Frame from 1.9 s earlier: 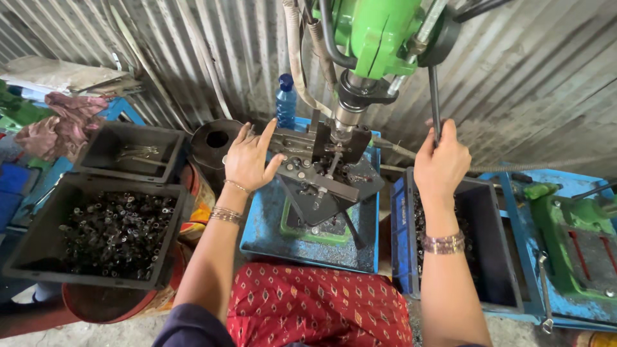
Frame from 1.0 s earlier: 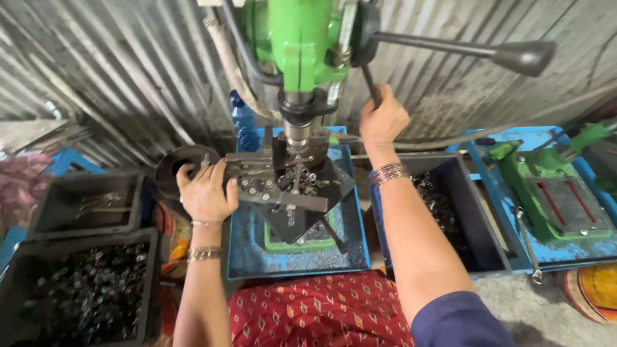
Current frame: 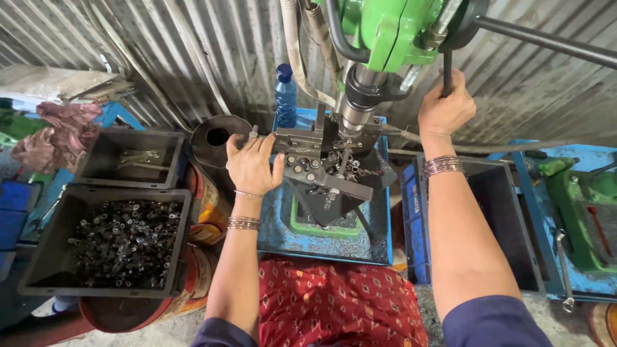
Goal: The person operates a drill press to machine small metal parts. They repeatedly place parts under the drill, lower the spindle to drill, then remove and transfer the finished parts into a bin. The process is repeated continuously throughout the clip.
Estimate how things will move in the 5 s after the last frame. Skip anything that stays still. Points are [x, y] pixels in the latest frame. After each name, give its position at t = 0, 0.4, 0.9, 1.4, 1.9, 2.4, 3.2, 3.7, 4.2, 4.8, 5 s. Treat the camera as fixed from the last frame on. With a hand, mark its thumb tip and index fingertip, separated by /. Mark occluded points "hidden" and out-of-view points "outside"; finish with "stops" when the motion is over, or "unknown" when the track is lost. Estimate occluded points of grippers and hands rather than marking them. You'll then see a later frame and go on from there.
drill press feed handle: [447, 66] [446, 65] [445, 67] [442, 66] [443, 65] [447, 58] [447, 78] [449, 79] [454, 93] [451, 77] [452, 76]
steel toggle clamp lever: [284, 171] [283, 171] [282, 172] [281, 171] [281, 171] [280, 171] [263, 206] stops
small dark metal part: hidden hidden hidden hidden hidden hidden [337, 143] [352, 226] hidden hidden hidden
handful of small dark metal parts: hidden hidden hidden hidden hidden hidden hidden hidden hidden [365, 184] [354, 159]
left hand: [283, 153]/[273, 135] [282, 153]/[272, 136] [280, 154]/[271, 137] [279, 153]/[271, 137] [278, 154]/[270, 137] [281, 152]/[270, 136] [327, 140]/[344, 135] [355, 225]/[358, 214] [325, 201]/[320, 189] [350, 174]/[355, 165] [342, 153]/[343, 145]
right hand: [448, 80]/[444, 70] [446, 78]/[444, 69] [447, 74]/[444, 68] [445, 73]/[442, 65] [445, 70]/[443, 62] [444, 54]/[443, 62] [455, 134]/[451, 124] [456, 136]/[453, 125] [460, 134]/[455, 128] stops

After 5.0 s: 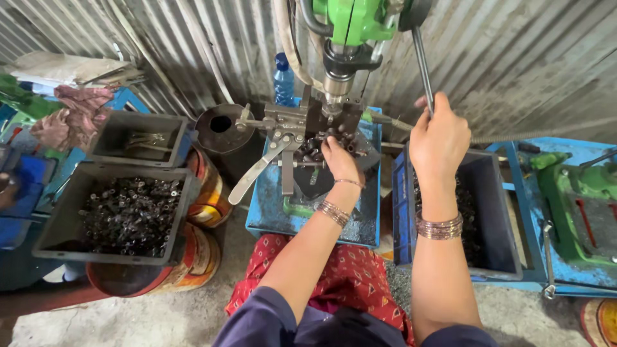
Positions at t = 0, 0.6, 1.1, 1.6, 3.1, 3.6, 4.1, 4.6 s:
steel toggle clamp lever: [253, 175] [253, 175] [270, 146] [272, 146] [268, 148] stops
left hand: [330, 134]/[332, 127] [348, 147]/[347, 140] [260, 112]/[249, 102] [269, 112]/[260, 120] [263, 114]/[257, 119] stops
right hand: [428, 108]/[424, 103] [428, 109]/[424, 103] [429, 108]/[425, 103] [421, 90]/[422, 86] [420, 75]/[419, 70] [421, 72]/[419, 68] [422, 71]/[420, 66] [423, 67]/[420, 63]

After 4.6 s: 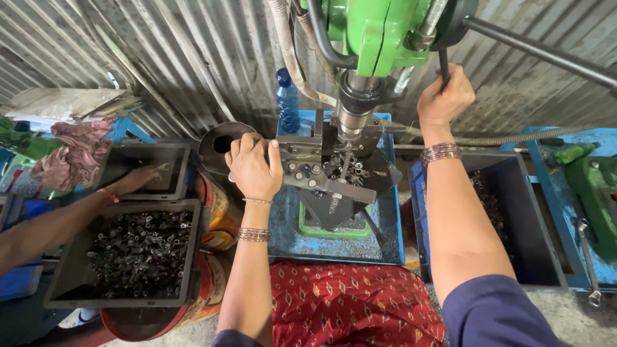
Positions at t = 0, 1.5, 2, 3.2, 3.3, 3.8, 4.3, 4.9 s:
steel toggle clamp lever: [283, 177] [274, 194] [267, 204] [267, 204] [267, 204] [267, 204] [267, 204] [277, 187]
left hand: [276, 141]/[270, 145] [276, 168]/[268, 153] [351, 166]/[350, 154] [327, 196]/[314, 191] [332, 212]/[322, 207] [371, 157]/[377, 158] [336, 135]/[335, 127] [268, 181]/[237, 165]
right hand: [446, 74]/[442, 70] [455, 126]/[454, 119] stops

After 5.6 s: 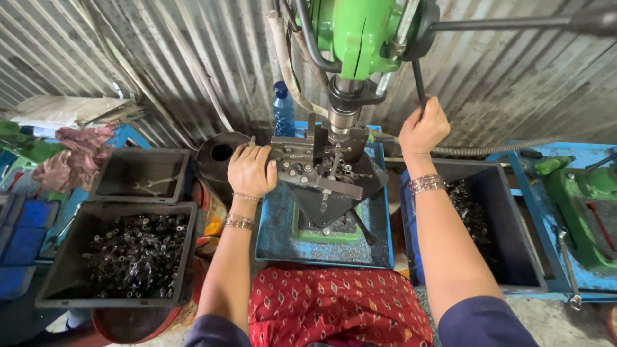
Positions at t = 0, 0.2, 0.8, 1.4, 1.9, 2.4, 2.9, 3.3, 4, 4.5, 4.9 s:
steel toggle clamp lever: [278, 174] [278, 176] [278, 177] [278, 178] [278, 177] [276, 178] [275, 178] [276, 179] [277, 177] [269, 187] [262, 206]
left hand: [275, 160]/[269, 148] [276, 161]/[270, 149] [276, 161]/[270, 150] [274, 162]/[270, 151] [273, 161]/[270, 150] [272, 162]/[268, 151] [271, 162]/[268, 151] [273, 163]/[268, 151] [275, 161]/[270, 150] [267, 174]/[239, 160] [325, 139]/[337, 134]
right hand: [421, 105]/[422, 98] [422, 102]/[422, 94] [423, 99]/[422, 94] [425, 97]/[423, 92] [425, 95]/[423, 91] [424, 93]/[423, 90] [423, 91]/[422, 88] [425, 91]/[423, 87] [425, 69]/[426, 64] [420, 111]/[425, 100] [435, 130]/[434, 124]

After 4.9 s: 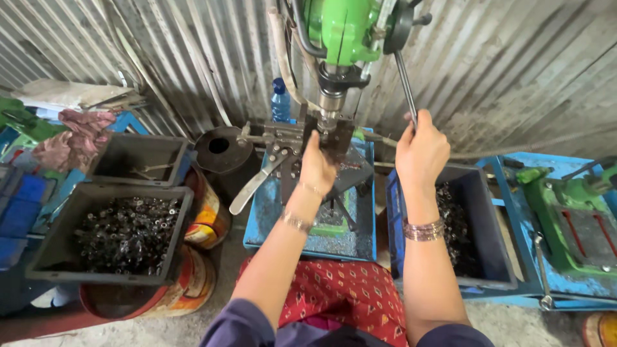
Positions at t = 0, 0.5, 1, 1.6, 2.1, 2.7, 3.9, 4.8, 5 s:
steel toggle clamp lever: [253, 186] [253, 186] [253, 186] [253, 186] [253, 186] [253, 186] [253, 186] [257, 156] [258, 156]
handful of small dark metal parts: hidden hidden hidden [347, 169] [347, 157] [344, 160] [349, 210] [231, 124] [230, 122]
left hand: [314, 130]/[326, 127] [347, 160]/[346, 152] [335, 178]/[333, 162] [353, 170]/[342, 156] [322, 140]/[318, 135] [322, 137]/[316, 134] [349, 184]/[350, 186] [235, 116]/[227, 109] [236, 116]/[227, 109]
right hand: [412, 123]/[411, 118] [410, 124]/[409, 117] [411, 123]/[409, 117] [410, 123]/[409, 116] [411, 123]/[409, 116] [410, 124]/[408, 117] [413, 122]/[411, 118] [401, 112]/[403, 112] [400, 100]/[402, 99]

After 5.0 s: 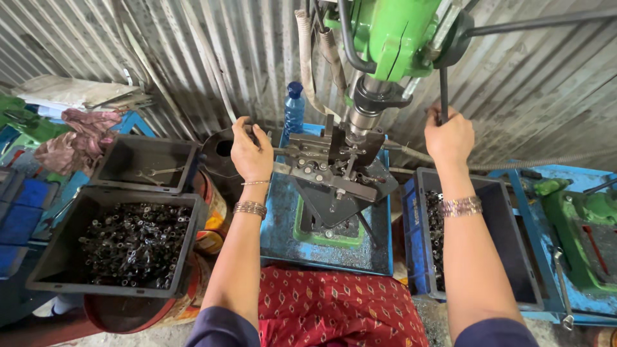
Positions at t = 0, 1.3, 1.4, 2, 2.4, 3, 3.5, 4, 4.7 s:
steel toggle clamp lever: [278, 168] [277, 171] [277, 170] [276, 171] [276, 172] [276, 173] [276, 173] [276, 173] [268, 186]
handful of small dark metal parts: [250, 131] [258, 136] [257, 135] [256, 136] [257, 136] [256, 138] [256, 137] [256, 137] [236, 161]
left hand: [256, 125]/[246, 117] [264, 130]/[258, 130] [264, 131]/[259, 131] [264, 132]/[258, 132] [264, 132]/[258, 133] [263, 133]/[259, 134] [263, 133]/[258, 133] [263, 133]/[258, 134] [251, 151]/[231, 146]
right hand: [431, 112]/[432, 111] [437, 99]/[437, 96] [437, 99]/[437, 96] [437, 97]/[438, 94] [438, 95]/[439, 92] [439, 93]/[439, 90] [439, 91]/[440, 88] [442, 85]/[442, 79] [435, 120]/[434, 115]

